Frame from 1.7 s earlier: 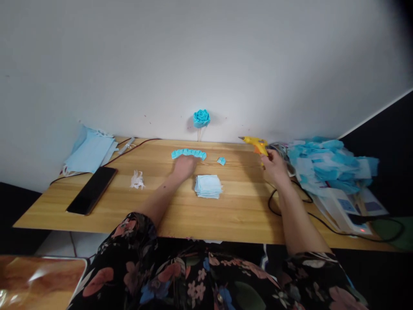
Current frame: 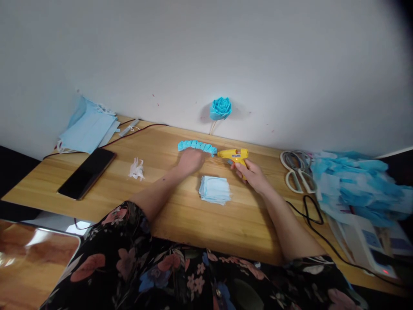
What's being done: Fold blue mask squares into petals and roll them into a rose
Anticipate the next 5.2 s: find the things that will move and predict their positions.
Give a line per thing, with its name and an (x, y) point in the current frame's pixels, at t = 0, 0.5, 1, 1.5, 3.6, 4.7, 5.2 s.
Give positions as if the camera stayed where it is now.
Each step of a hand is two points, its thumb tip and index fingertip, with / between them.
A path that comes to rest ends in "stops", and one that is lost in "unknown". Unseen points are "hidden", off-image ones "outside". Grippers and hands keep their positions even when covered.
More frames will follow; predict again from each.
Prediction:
yellow hot glue gun: (235, 155) (235, 155) (236, 154) (246, 149) (269, 156) stops
right hand: (234, 162)/(232, 167) (234, 162)/(234, 168) (234, 161)/(236, 167) (244, 158)/(247, 156) (231, 152)/(230, 156) (225, 151)/(213, 149) (228, 150)/(215, 146)

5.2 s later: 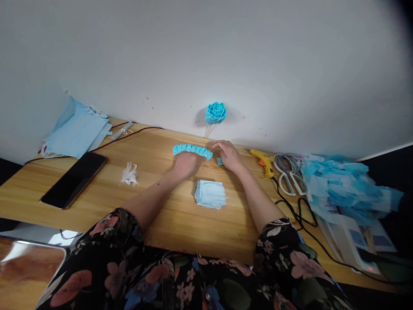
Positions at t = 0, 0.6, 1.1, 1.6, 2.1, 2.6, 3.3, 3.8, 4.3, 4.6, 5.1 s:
right hand: (223, 154)/(210, 150) (216, 150)/(211, 150) (215, 153)/(211, 155) (208, 155)/(206, 158) (207, 155)/(206, 158) (208, 158)/(208, 160) (208, 157)/(208, 157) (208, 157)/(208, 156) (209, 157)/(208, 157) (210, 154)/(206, 155) (208, 158)/(207, 157)

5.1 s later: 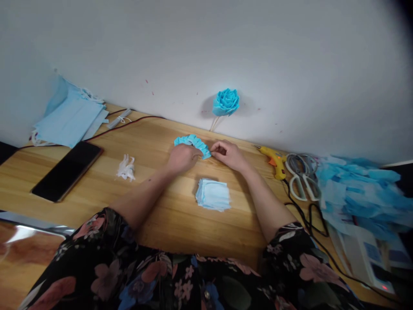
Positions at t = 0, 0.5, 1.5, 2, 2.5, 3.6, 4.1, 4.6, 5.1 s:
left hand: (195, 154)/(202, 156) (195, 154)/(202, 155) (194, 154)/(202, 155) (195, 154)/(202, 156) (195, 154)/(202, 156) (194, 153)/(202, 155) (195, 154)/(201, 156) (194, 154)/(202, 155) (202, 150)/(204, 150)

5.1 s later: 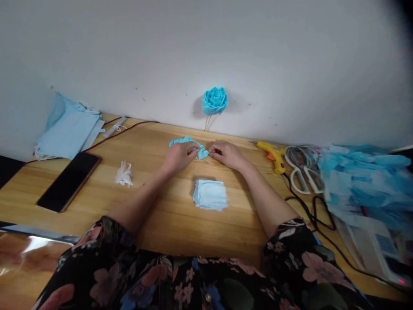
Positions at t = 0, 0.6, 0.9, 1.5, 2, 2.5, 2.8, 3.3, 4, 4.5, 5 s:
left hand: (197, 150)/(199, 150) (204, 150)/(202, 152) (201, 148)/(199, 153) (200, 146)/(199, 152) (193, 159)/(197, 161) (192, 161)/(196, 163) (192, 161)/(197, 164) (192, 161)/(197, 164) (192, 161)/(197, 164) (192, 161)/(199, 162) (192, 161)/(196, 164)
right hand: (211, 154)/(210, 156) (210, 153)/(208, 154) (211, 153)/(208, 153) (209, 153)/(207, 152) (208, 153)/(207, 152) (210, 155)/(207, 153) (212, 150)/(208, 151) (214, 154)/(211, 155) (208, 154)/(208, 156) (205, 154)/(204, 157) (211, 144)/(208, 152)

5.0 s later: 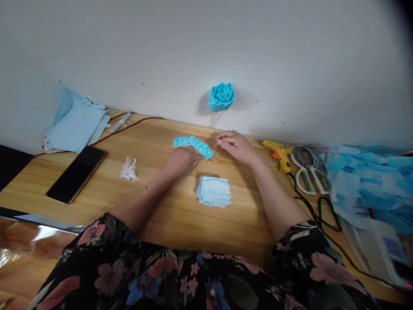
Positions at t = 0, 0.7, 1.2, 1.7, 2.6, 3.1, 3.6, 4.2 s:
single folded blue petal: hidden hidden hidden (226, 144) (226, 157) (222, 159) (227, 172) (222, 171)
left hand: (197, 158)/(200, 161) (196, 158)/(203, 159) (196, 158)/(203, 159) (197, 158)/(203, 160) (204, 152)/(200, 158) (201, 160)/(203, 162) stops
right hand: (217, 141)/(213, 149) (210, 145)/(208, 155) (216, 137)/(211, 146) (226, 130)/(221, 132) (239, 135)/(232, 133) (231, 137)/(223, 131) (225, 158)/(217, 146) (223, 162)/(218, 147)

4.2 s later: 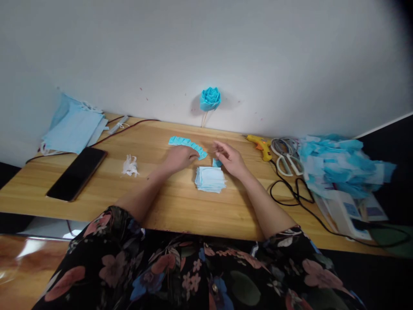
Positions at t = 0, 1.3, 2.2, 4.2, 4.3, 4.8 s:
single folded blue petal: (216, 162) (203, 158) stops
right hand: (216, 154)/(211, 141) (207, 156)/(205, 156) (211, 156)/(210, 157) (208, 155)/(206, 155) stops

